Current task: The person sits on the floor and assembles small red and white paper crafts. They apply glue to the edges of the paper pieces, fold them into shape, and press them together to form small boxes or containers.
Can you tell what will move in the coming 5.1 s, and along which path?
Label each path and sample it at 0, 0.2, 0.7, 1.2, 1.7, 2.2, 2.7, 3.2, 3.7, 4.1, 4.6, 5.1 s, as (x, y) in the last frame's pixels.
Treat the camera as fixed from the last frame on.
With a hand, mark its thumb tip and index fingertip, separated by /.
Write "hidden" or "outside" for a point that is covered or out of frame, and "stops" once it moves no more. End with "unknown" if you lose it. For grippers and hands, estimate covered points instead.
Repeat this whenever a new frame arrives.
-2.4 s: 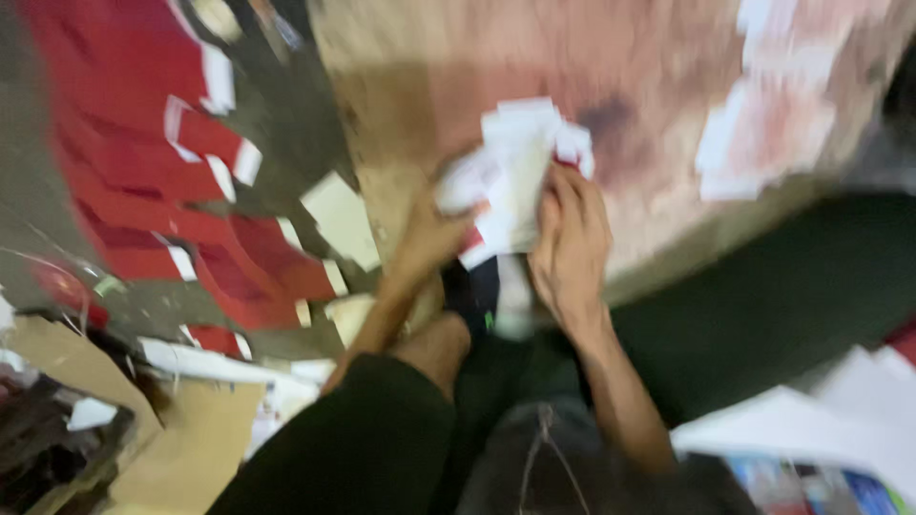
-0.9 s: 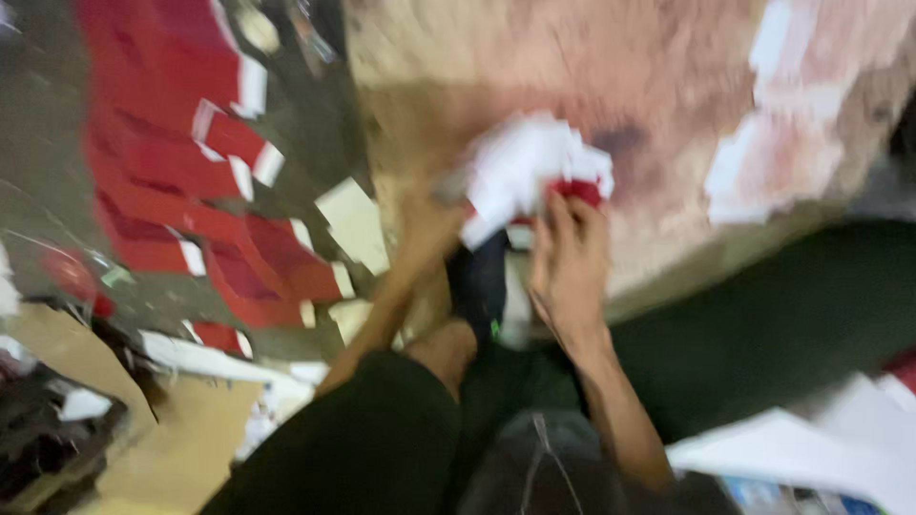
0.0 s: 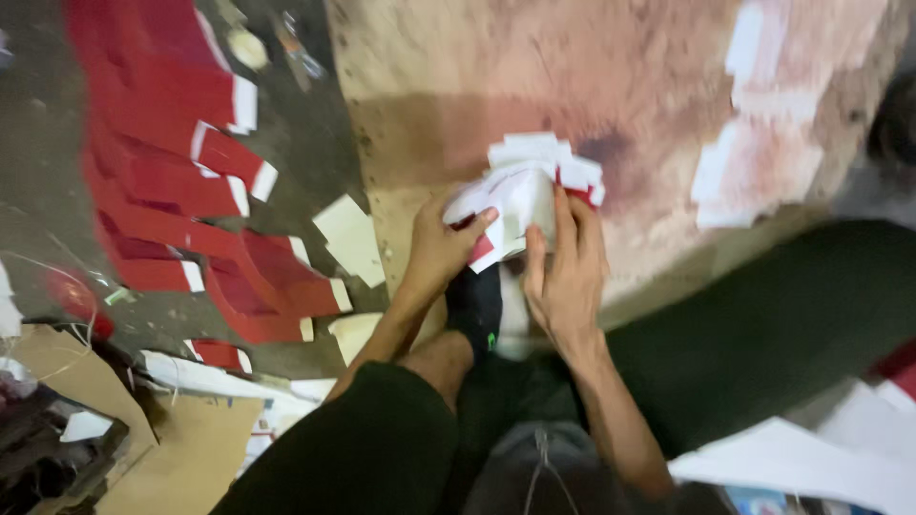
stack of red and white paper blanks: (570, 175) (560, 178) (564, 194) (569, 173) (570, 185) (565, 210) (563, 205) (546, 207) (552, 192) (560, 197) stops
bunch of white-backed paper blanks: (501, 209) (490, 208) (490, 223) (493, 204) (495, 212) (495, 225) (481, 198) (451, 212) (445, 179) (492, 227) (492, 179) (489, 178)
left hand: (475, 204)/(467, 184) (481, 204)/(467, 179) (485, 220)/(471, 197) (489, 187)/(470, 159) (472, 201)/(461, 183) (479, 214)/(460, 191) (455, 199)/(442, 168) (442, 202)/(421, 171) (463, 215)/(454, 200) (457, 221)/(447, 199) (477, 208)/(467, 203) (481, 198)/(469, 192)
right hand: (527, 226)/(536, 202) (525, 234)/(537, 204) (522, 231)/(534, 210) (524, 228)/(536, 201) (525, 237)/(539, 212) (515, 240)/(537, 209) (531, 277)/(538, 253) (550, 244)/(543, 203) (549, 256)/(547, 224) (553, 243)/(576, 215) (530, 251)/(541, 220) (531, 242)/(542, 218)

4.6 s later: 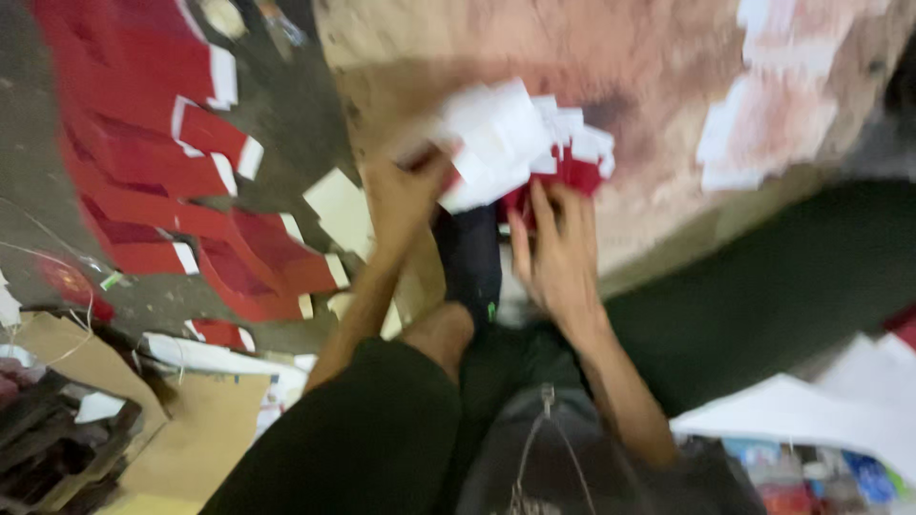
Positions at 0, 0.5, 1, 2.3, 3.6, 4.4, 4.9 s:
stack of red and white paper blanks: (567, 160) (562, 158) (580, 163) (577, 170) (570, 179) (543, 144) (554, 160)
bunch of white-backed paper blanks: (487, 143) (484, 141) (499, 142) (519, 185) (500, 193) hidden hidden
left hand: (472, 174)/(462, 170) (476, 163)/(463, 158) (491, 178)/(468, 150) (502, 176)/(480, 172) (485, 169)/(473, 166) (511, 171)/(494, 128) (519, 198)/(522, 145)
right hand: (527, 217)/(539, 184) (528, 208)/(540, 183) (534, 207)/(545, 179) (564, 204)/(570, 189) (531, 215)/(542, 191) (544, 205)/(547, 189) (544, 107)/(560, 68)

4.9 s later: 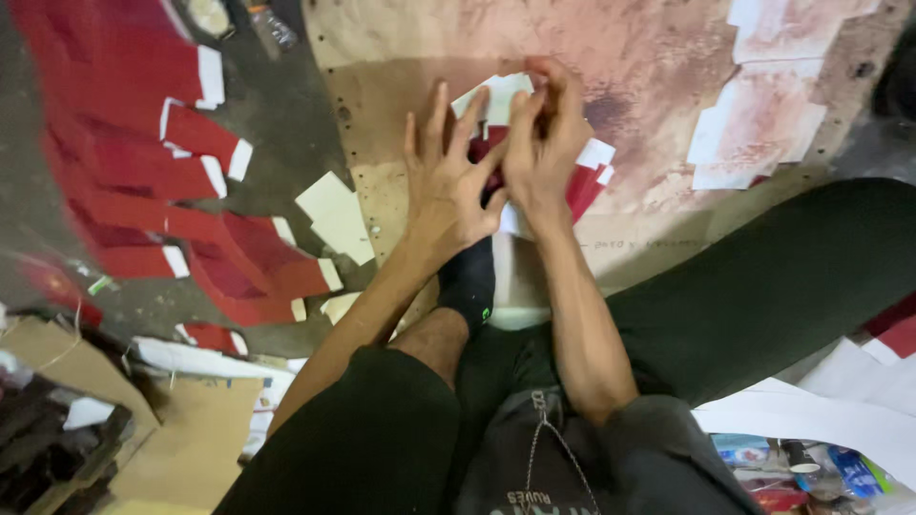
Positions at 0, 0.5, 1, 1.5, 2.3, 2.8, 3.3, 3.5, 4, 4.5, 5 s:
stack of red and white paper blanks: (544, 154) (525, 164) (537, 166) (507, 168) (553, 153) (536, 138) (529, 127) (538, 151) (508, 141) (481, 127) (492, 150)
left hand: (510, 194)/(513, 140) (501, 202)/(519, 94) (454, 127)/(430, 73) (501, 165)/(508, 142) (566, 214)/(543, 63) (540, 188)/(521, 77) (524, 153)/(525, 111) (526, 172)/(517, 133) (486, 188)/(484, 115) (517, 200)/(455, 89) (473, 138)/(470, 110)
right hand: (534, 102)/(548, 63) (527, 196)/(557, 153) (538, 193)/(581, 115) (537, 169)/(552, 124) (658, 178)/(612, 73) (605, 209)/(590, 93) (536, 189)/(624, 108) (566, 139)/(567, 98) (467, 218)/(512, 126) (575, 192)/(587, 86) (506, 173)/(541, 96)

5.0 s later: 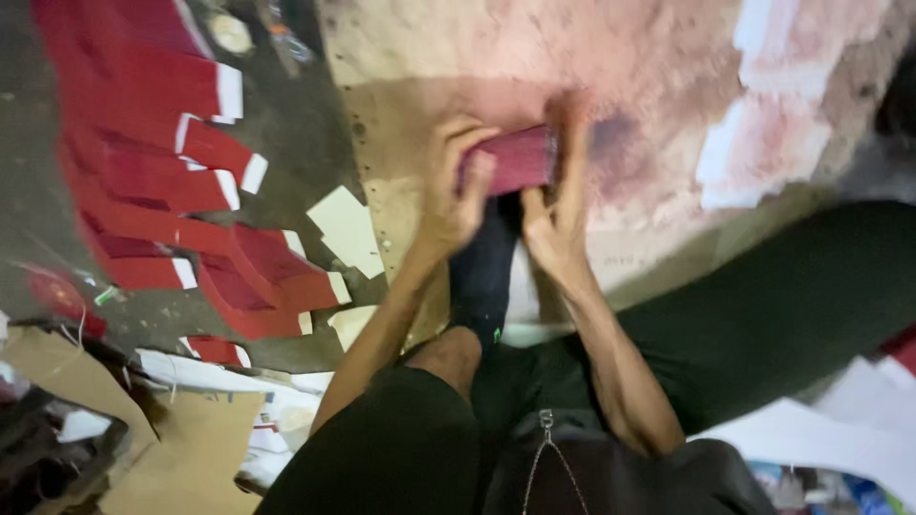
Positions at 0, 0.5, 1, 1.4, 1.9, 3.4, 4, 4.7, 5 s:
stack of red and white paper blanks: (508, 160) (514, 182) (505, 179) (517, 159) (521, 142) (509, 163) (549, 81) (628, 52) (625, 37)
left hand: (489, 149)/(488, 121) (489, 151)/(498, 141) (494, 166)/(496, 157) (501, 187)/(500, 161) (486, 171)/(499, 129) (517, 169)/(524, 139) (474, 134)/(500, 88) (609, 56)/(617, 30) (623, 46)/(621, 2)
right hand: (521, 183)/(560, 110) (527, 194)/(560, 124) (521, 207)/(524, 160) (523, 194)/(538, 137) (512, 204)/(593, 129) (555, 155)/(561, 109) (599, 73)/outside (593, 93)/(683, 21) (578, 93)/(687, 10)

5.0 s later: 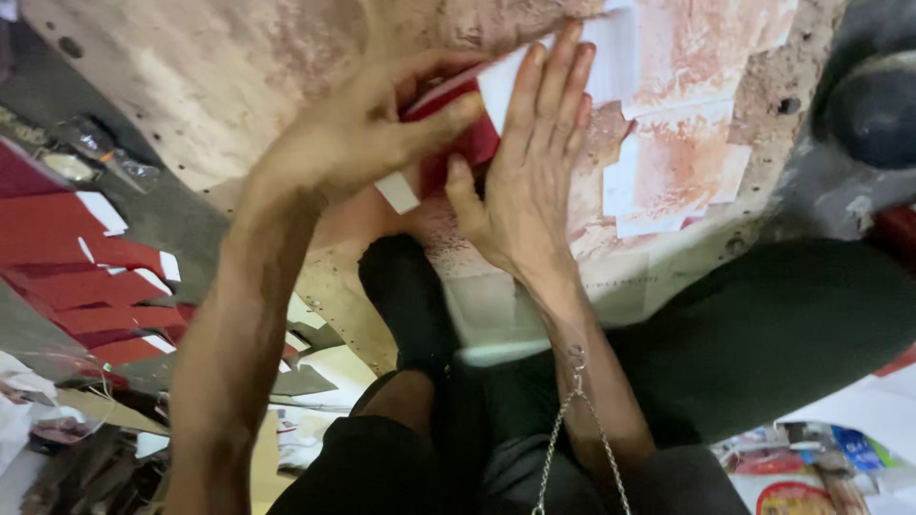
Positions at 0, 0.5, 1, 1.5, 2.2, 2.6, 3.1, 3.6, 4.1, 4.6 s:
stack of red and white paper blanks: (487, 107) (489, 124) (510, 119) (521, 113) (519, 108) (504, 134) (470, 149) (515, 100) (498, 119) (481, 115)
round black and brown weight: (876, 112) (876, 112) (876, 112) (843, 93) outside (620, 135) (541, 98) (663, 52) (540, 144) (610, 115)
left hand: (474, 132)/(473, 66) (463, 172)/(480, 132) (484, 179)/(497, 136) (483, 172)/(487, 126) (469, 162)/(481, 110) (502, 183)/(436, 86) (487, 176)/(428, 85) (480, 163)/(430, 80) (478, 162)/(433, 70) (470, 157)/(417, 74)
right hand: (462, 160)/(547, 70) (503, 132)/(604, 56) (553, 152)/(687, 92) outside outside (578, 178)/(633, 117) (521, 161)/(569, 110) (652, 139)/(662, 76) (489, 139)/(525, 82) (586, 113)/(619, 66)

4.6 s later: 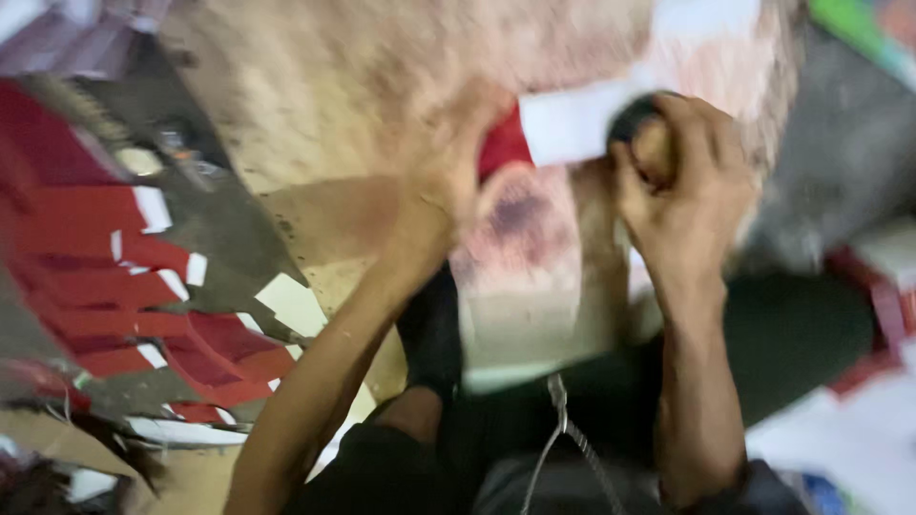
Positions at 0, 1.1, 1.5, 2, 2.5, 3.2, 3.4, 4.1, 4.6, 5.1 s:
stack of red and white paper blanks: (544, 129) (562, 135) (550, 122) (557, 127) (559, 146) (559, 157) (613, 148) (568, 217) (488, 265) (498, 233)
round black and brown weight: (647, 140) (666, 154) (592, 181) (684, 120) (633, 180) (778, 99) stops
left hand: (526, 166)/(498, 89) (542, 190)/(506, 107) (542, 178)/(514, 99) (541, 183)/(513, 100) (526, 192)/(527, 155) unknown
right hand: (631, 135)/(667, 95) (661, 183)/(689, 147) (594, 185)/(631, 142) (649, 159)/(701, 120) (628, 173)/(682, 161) (546, 203)/(657, 116) (598, 204)/(687, 131) (592, 247)/(619, 210) (500, 271)/(520, 270) (509, 273)/(516, 271)

